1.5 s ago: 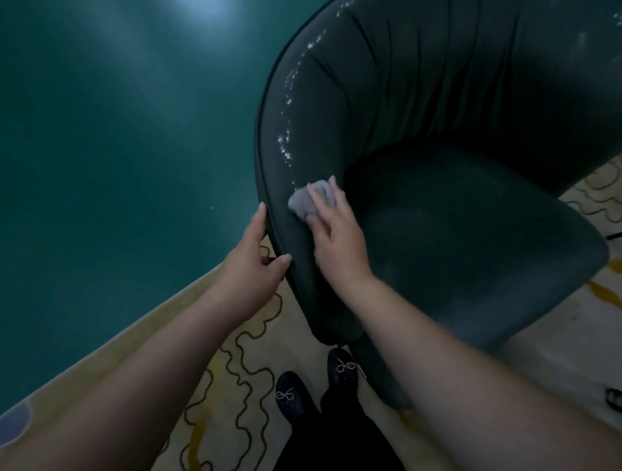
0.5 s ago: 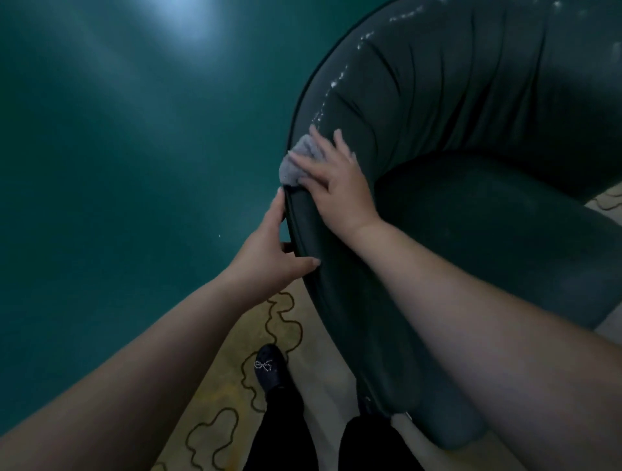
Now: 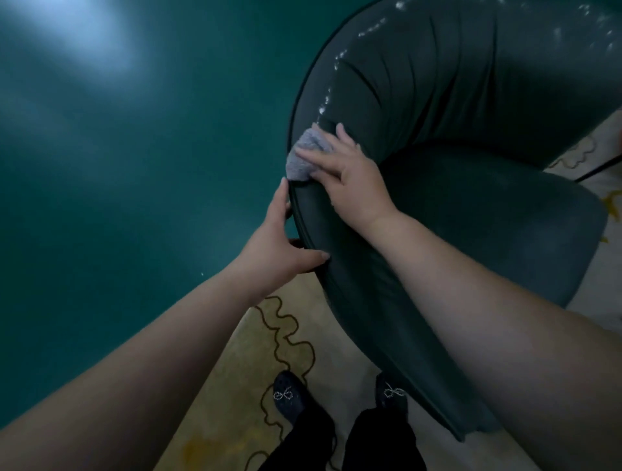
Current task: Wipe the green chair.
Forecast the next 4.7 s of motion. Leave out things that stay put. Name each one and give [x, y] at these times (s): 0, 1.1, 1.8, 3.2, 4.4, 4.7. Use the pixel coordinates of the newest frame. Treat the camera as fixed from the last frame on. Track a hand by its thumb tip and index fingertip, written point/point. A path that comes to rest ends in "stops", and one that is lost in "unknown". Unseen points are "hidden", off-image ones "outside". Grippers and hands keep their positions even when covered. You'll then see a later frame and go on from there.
small gray cleaning cloth: [309, 154] [316, 91] [341, 59] [404, 11] outside outside
left hand: [328, 257]/[285, 175] [323, 188]/[285, 118] [327, 138]/[301, 71] [366, 44]/[380, 4] [403, 16]/outside [421, 12]/outside
right hand: [315, 170]/[299, 147] [326, 103]/[310, 79] [325, 65]/[334, 46] [390, 15]/outside outside outside

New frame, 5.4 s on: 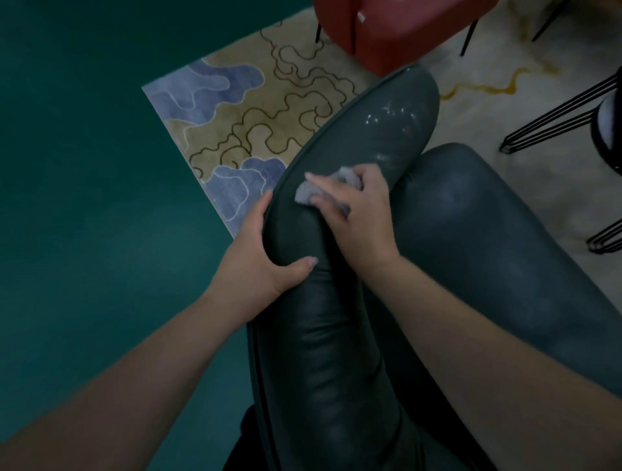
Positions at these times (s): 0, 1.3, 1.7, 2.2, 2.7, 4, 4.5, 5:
small gray cleaning cloth: [328, 188] [398, 107] [404, 87] [412, 57] [418, 72] [422, 66] [425, 122] [424, 109]
left hand: [316, 261]/[273, 188] [368, 154]/[346, 109] [368, 153]/[341, 109] stops
right hand: [315, 193]/[309, 172] [382, 113]/[388, 87] [393, 86]/[398, 66] [398, 54]/[401, 41] [408, 68]/[415, 53] [415, 60]/[417, 47] [426, 116]/[425, 114] [413, 105]/[428, 88]

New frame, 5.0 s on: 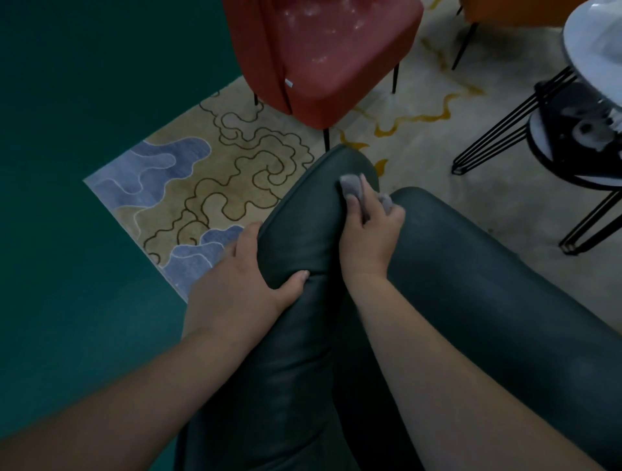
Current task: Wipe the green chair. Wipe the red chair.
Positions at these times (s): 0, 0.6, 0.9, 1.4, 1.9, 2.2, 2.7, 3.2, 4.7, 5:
small gray cleaning cloth: [361, 194] [359, 251] [377, 224] [378, 330] [304, 271] [121, 199] [130, 52] outside outside outside
left hand: [306, 268]/[263, 221] [305, 269]/[263, 223] [305, 268]/[265, 222] [305, 272]/[263, 227] [160, 315]/[160, 260] outside/[19, 213] [33, 126]/[54, 90] [116, 21]/outside outside outside
right hand: [348, 193]/[359, 171] [350, 253]/[359, 236] [368, 228]/[372, 215] [375, 332]/[377, 304] [294, 276]/[307, 241] [97, 197]/[140, 191] [118, 37]/[143, 27] outside outside outside

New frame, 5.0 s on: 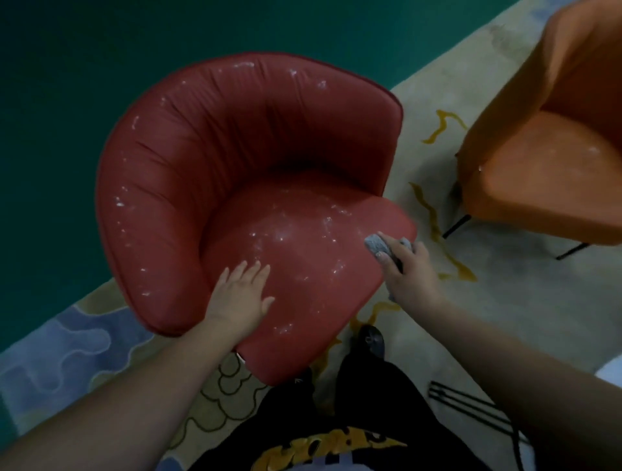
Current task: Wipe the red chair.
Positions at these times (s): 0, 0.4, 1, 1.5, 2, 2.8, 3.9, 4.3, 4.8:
small gray cleaning cloth: [384, 248] [338, 237] [285, 301] [274, 339] [279, 288] [265, 296] [310, 310] [309, 292] [294, 269]
left hand: [274, 292]/[267, 258] [276, 299]/[254, 277] [289, 351]/[252, 341] [292, 361]/[249, 352] [293, 345]/[254, 335] [289, 329]/[251, 322] [306, 326]/[273, 307] [310, 315]/[278, 295] [293, 298]/[258, 287]
right hand: [380, 250]/[381, 229] [338, 239]/[328, 225] [285, 305]/[274, 294] [281, 341]/[266, 341] [280, 292]/[271, 284] [268, 297]/[256, 294] [314, 312]/[301, 310] [311, 294]/[300, 289] [295, 273]/[285, 265]

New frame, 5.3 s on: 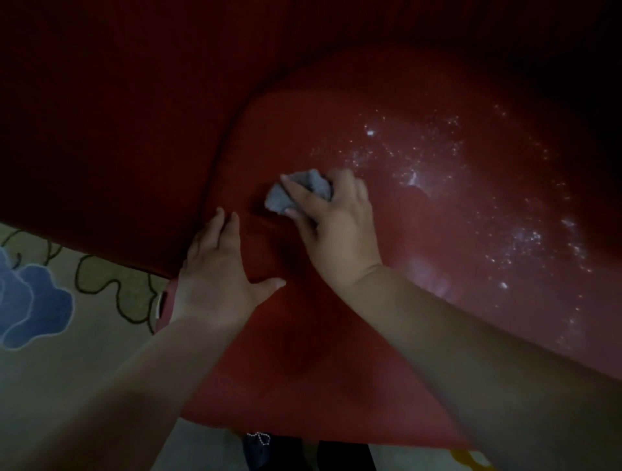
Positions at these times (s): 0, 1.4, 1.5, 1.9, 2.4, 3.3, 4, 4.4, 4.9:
small gray cleaning cloth: [297, 192] [276, 185] [290, 170] [226, 183] [350, 122] [453, 119] [502, 71] [440, 140] [415, 149]
left hand: [285, 277]/[231, 205] [268, 274]/[217, 201] [272, 271]/[220, 199] [280, 275]/[230, 208] [302, 250]/[261, 192] [378, 185]/[348, 131] [401, 179]/[354, 124] [398, 179]/[355, 122] [387, 178]/[359, 121]
right hand: [291, 203]/[287, 172] [273, 195]/[264, 170] [289, 177]/[280, 151] [219, 189]/[207, 167] [344, 130]/[342, 100] [439, 134]/[446, 97] [498, 87]/[495, 56] [449, 150]/[428, 129] [424, 161]/[398, 146]

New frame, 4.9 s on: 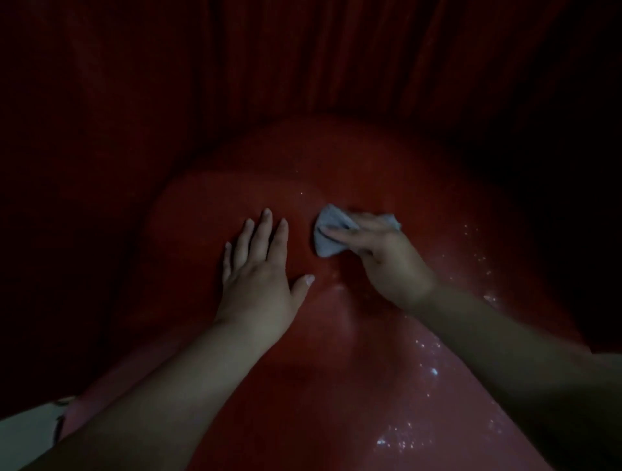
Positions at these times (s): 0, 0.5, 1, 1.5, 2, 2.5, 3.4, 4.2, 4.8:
small gray cleaning cloth: [341, 231] [327, 210] [455, 201] [496, 227] [537, 256] [554, 311] [498, 333] [504, 451] [474, 365]
left hand: [313, 267]/[279, 208] [302, 275]/[281, 219] [359, 281]/[344, 227] [360, 297]/[347, 240] [356, 313]/[348, 255] [354, 318]/[348, 262] [345, 333]/[344, 275] [341, 337]/[342, 278] [339, 338]/[342, 280]
right hand: [351, 242]/[324, 229] [344, 220]/[313, 211] [458, 229]/[448, 197] [503, 249]/[493, 220] [540, 284]/[530, 249] [553, 347]/[548, 303] [482, 349]/[503, 318] [483, 434]/[547, 432] [459, 361]/[515, 349]

